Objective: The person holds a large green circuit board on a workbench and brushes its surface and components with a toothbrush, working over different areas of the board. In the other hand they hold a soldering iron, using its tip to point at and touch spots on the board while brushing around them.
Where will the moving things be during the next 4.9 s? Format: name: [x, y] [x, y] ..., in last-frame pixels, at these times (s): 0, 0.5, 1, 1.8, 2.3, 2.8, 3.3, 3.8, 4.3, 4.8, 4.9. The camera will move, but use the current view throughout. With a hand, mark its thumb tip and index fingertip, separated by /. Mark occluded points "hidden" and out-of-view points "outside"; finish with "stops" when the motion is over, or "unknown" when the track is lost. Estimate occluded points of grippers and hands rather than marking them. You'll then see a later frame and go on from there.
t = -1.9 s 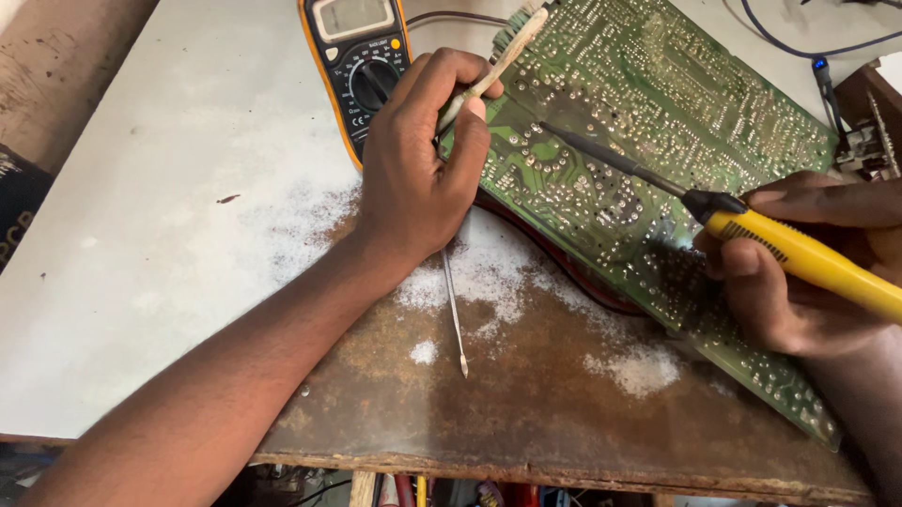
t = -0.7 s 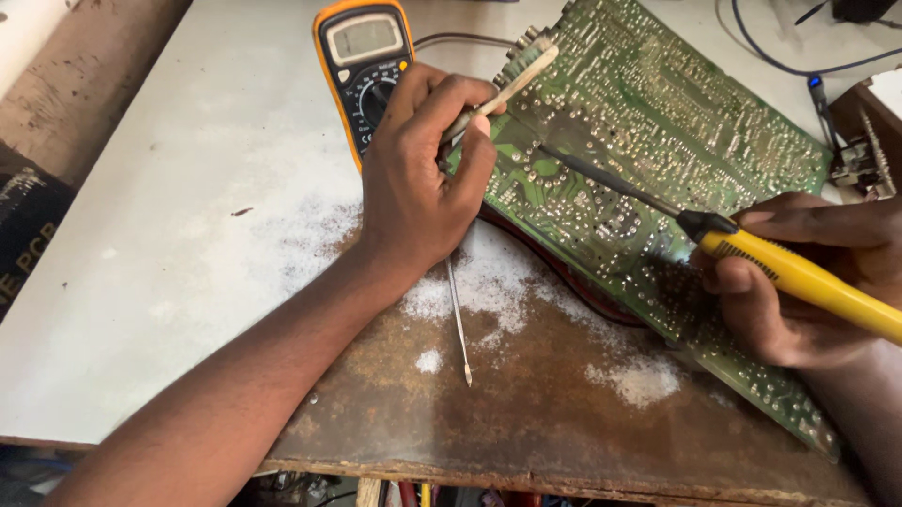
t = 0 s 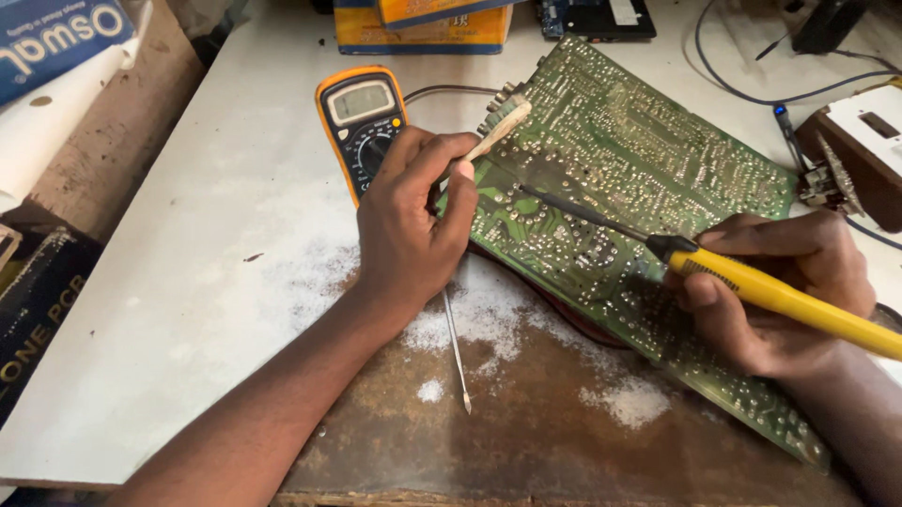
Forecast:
large green circuit board: [634, 220] [671, 227] [653, 235] [653, 235] [653, 235] [653, 235] [657, 238] [655, 236] [662, 238] stops
green and white toothbrush: [451, 169] [455, 161] [390, 173] [399, 162] [383, 187] [423, 162] [435, 182] [437, 184] stops
yellow soldering iron: [715, 268] [745, 280] [733, 279] [736, 266] [744, 260] [821, 178] [775, 223] [761, 222] stops
left hand: [461, 171]/[471, 144] [479, 153]/[483, 138] [447, 172]/[404, 179] [444, 170]/[449, 136] [440, 202]/[430, 178] [498, 169]/[492, 136] [481, 184]/[474, 151] [487, 180]/[470, 160] [486, 186]/[467, 173] stops
right hand: [706, 268]/[748, 242] [728, 280]/[765, 258] [718, 283]/[766, 253] [730, 268]/[761, 236] [743, 260]/[764, 236] [856, 199]/[839, 188] [802, 236]/[791, 211] [798, 237]/[787, 215] [794, 244]/[792, 220] [797, 229]/[776, 214] [789, 237]/[766, 216]

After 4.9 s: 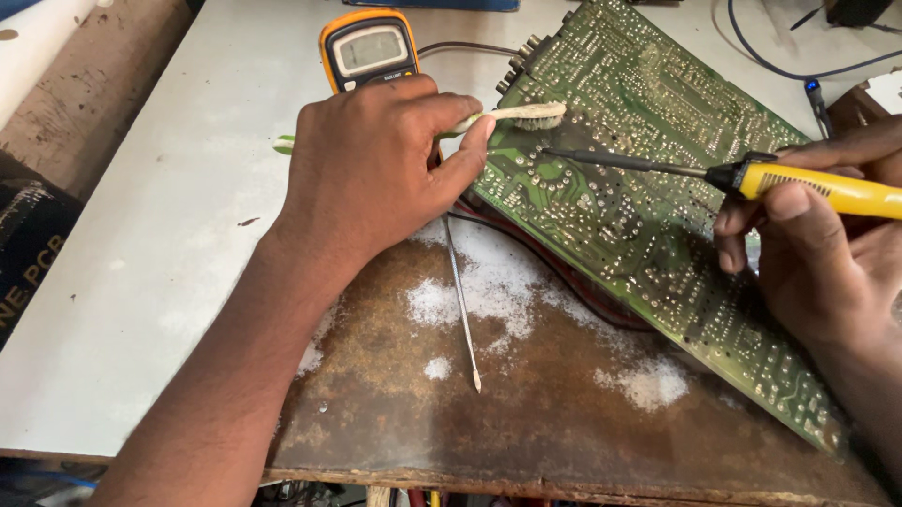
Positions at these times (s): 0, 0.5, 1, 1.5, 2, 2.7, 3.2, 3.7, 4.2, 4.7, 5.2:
green and white toothbrush: [431, 130] [437, 134] [444, 141] [447, 143] [448, 146] [449, 143] [450, 139] [450, 136] [457, 139] stops
yellow soldering iron: [768, 180] [778, 190] [765, 212] [761, 226] [763, 228] [769, 196] [761, 227] [770, 237] [755, 251] stops
left hand: [483, 128]/[462, 119] [489, 134]/[467, 122] [489, 127]/[455, 157] [486, 127]/[452, 174] [489, 131]/[461, 170] [489, 127]/[458, 170] [491, 121]/[460, 160] [485, 115]/[453, 157] [492, 117]/[469, 154] [492, 123]/[471, 158] [496, 121]/[477, 155]
right hand: [790, 196]/[769, 177] [806, 202]/[809, 185] [775, 222]/[786, 175] [760, 226]/[791, 187] [759, 226]/[794, 202] [776, 201]/[793, 178] [759, 229]/[799, 201] [766, 231]/[785, 202] [739, 253]/[789, 216] [729, 260]/[783, 225] [730, 257]/[783, 227]

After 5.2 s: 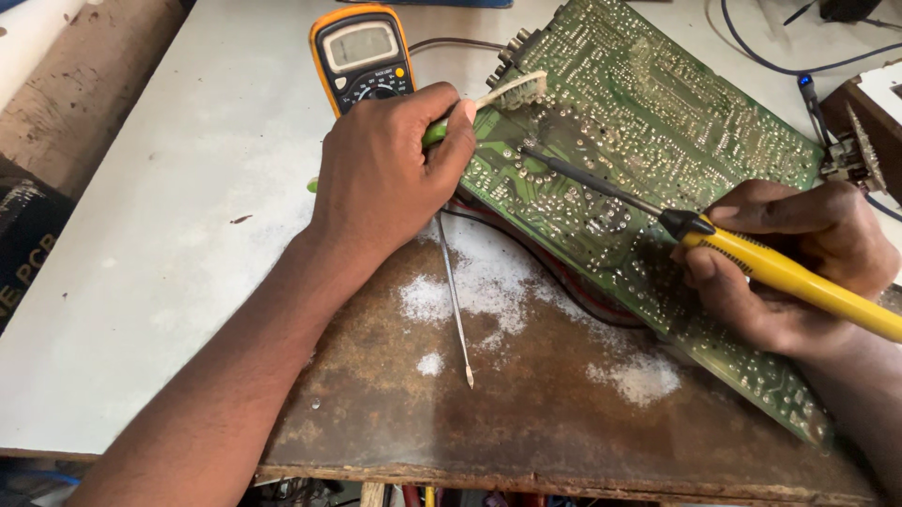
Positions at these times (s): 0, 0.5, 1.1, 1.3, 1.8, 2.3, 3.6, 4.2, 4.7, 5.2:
green and white toothbrush: [434, 132] [434, 132] [435, 128] [434, 128] [431, 131] [432, 144] [433, 148] [435, 148] [421, 146] [423, 146]
yellow soldering iron: [726, 244] [726, 244] [722, 244] [722, 245] [723, 239] [753, 215] [749, 225] [748, 217] [737, 227] [736, 225]
left hand: [471, 111]/[452, 145] [467, 111]/[452, 147] [469, 107]/[449, 138] [469, 107]/[454, 136] [466, 110]/[446, 149] [468, 125]/[450, 166] [468, 126]/[447, 166] [469, 125]/[448, 162] [446, 130]/[435, 155] [449, 130]/[438, 158]
right hand: [706, 247]/[757, 217] [701, 245]/[748, 218] [713, 245]/[748, 226] [716, 243]/[753, 228] [710, 243]/[754, 223] [749, 231]/[737, 233] [733, 231]/[731, 222] [743, 216]/[772, 185] [725, 230]/[748, 204] [728, 233]/[757, 213]

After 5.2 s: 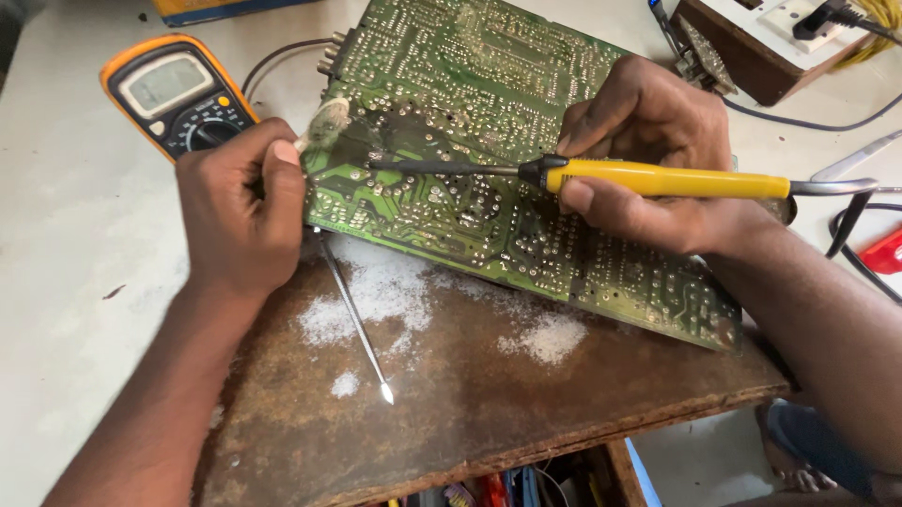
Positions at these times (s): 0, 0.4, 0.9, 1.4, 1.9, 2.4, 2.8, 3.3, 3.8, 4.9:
large green circuit board: [510, 161] [512, 154] [509, 155] [501, 163] [503, 163] [501, 159] [503, 160] [499, 142] [491, 144] [483, 138]
green and white toothbrush: [265, 172] [259, 133] [259, 137] [256, 145] [257, 148] [252, 152] [255, 143] [260, 134] [260, 140] [236, 142]
yellow soldering iron: [582, 175] [551, 124] [542, 69] [543, 97] [541, 90] [539, 95] [537, 90] [516, 60] stops
left hand: [285, 149]/[289, 178] [269, 100]/[279, 139] [272, 98]/[278, 143] [266, 113]/[285, 148] [267, 114]/[286, 151] [266, 119]/[278, 140] [269, 114]/[284, 119] [266, 115]/[278, 109] [268, 111]/[280, 117] [252, 103]/[255, 81]
right hand: [576, 185]/[598, 157] [539, 123]/[558, 100] [516, 62]/[532, 42] [543, 100]/[554, 75] [544, 96]/[551, 68] [540, 94]/[547, 67] [536, 89]/[543, 65] [490, 53]/[496, 31] [504, 58]/[511, 40] [503, 52]/[510, 31]

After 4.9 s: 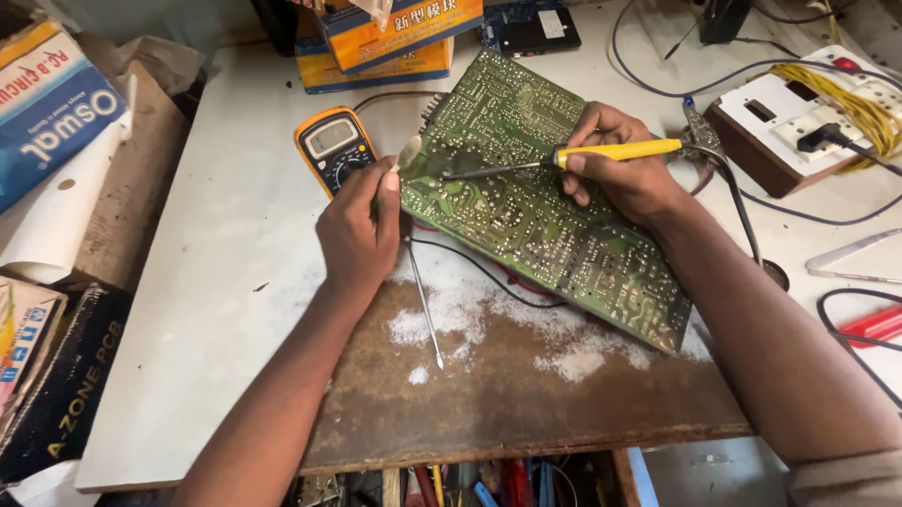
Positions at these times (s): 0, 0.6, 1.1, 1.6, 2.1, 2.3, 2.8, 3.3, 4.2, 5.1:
large green circuit board: [538, 201] [538, 199] [537, 198] [535, 197] [538, 196] [536, 194] [535, 194] [535, 194] [535, 194] [548, 180]
green and white toothbrush: [376, 194] [366, 195] [371, 197] [363, 189] [374, 184] [368, 180] [346, 172] [323, 190] [331, 203] [371, 177]
yellow soldering iron: [569, 158] [569, 157] [574, 153] [574, 156] [573, 149] [572, 148] [573, 149] [574, 149] [574, 150] [650, 102]
left hand: [392, 172]/[393, 156] [391, 176]/[392, 164] [389, 173]/[392, 187] [386, 168]/[375, 169] [395, 176]/[386, 174] [392, 172]/[384, 165] [384, 171]/[380, 154] [370, 196]/[375, 160] [355, 210]/[372, 179] [376, 187]/[404, 145]
right hand: [560, 152]/[566, 137] [568, 157]/[573, 143] [576, 154]/[579, 142] [575, 156]/[578, 143] [577, 147]/[579, 140] [577, 146]/[579, 139] [576, 147]/[580, 138] [577, 147]/[581, 138] [576, 150]/[582, 140] [684, 77]/[661, 106]

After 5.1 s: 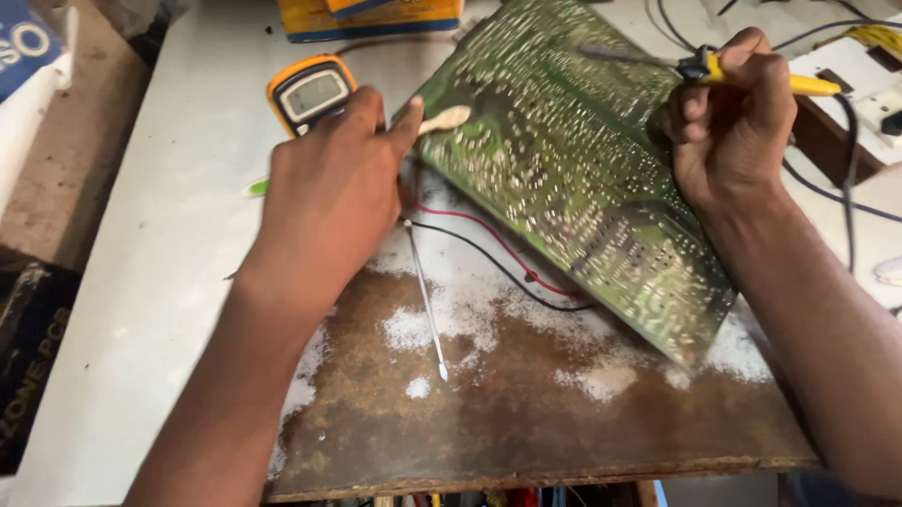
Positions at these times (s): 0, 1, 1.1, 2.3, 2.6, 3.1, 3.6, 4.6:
large green circuit board: [581, 163] [579, 186] stops
green and white toothbrush: [364, 152] [358, 165] [347, 162] [367, 176] [364, 177] [351, 185] [351, 174] [341, 178]
yellow soldering iron: [719, 69] [667, 111] [660, 120] [635, 128] stops
left hand: [370, 165]/[406, 113] [389, 144]/[395, 126] [386, 150]/[392, 127] [392, 173]/[380, 164] [390, 172]/[376, 173] [384, 180]/[373, 172] [383, 168]/[376, 157] [366, 177]/[372, 159]
right hand: [770, 36]/[731, 75] [678, 106]/[678, 115] [677, 111]/[679, 126] [646, 126]/[656, 130] stops

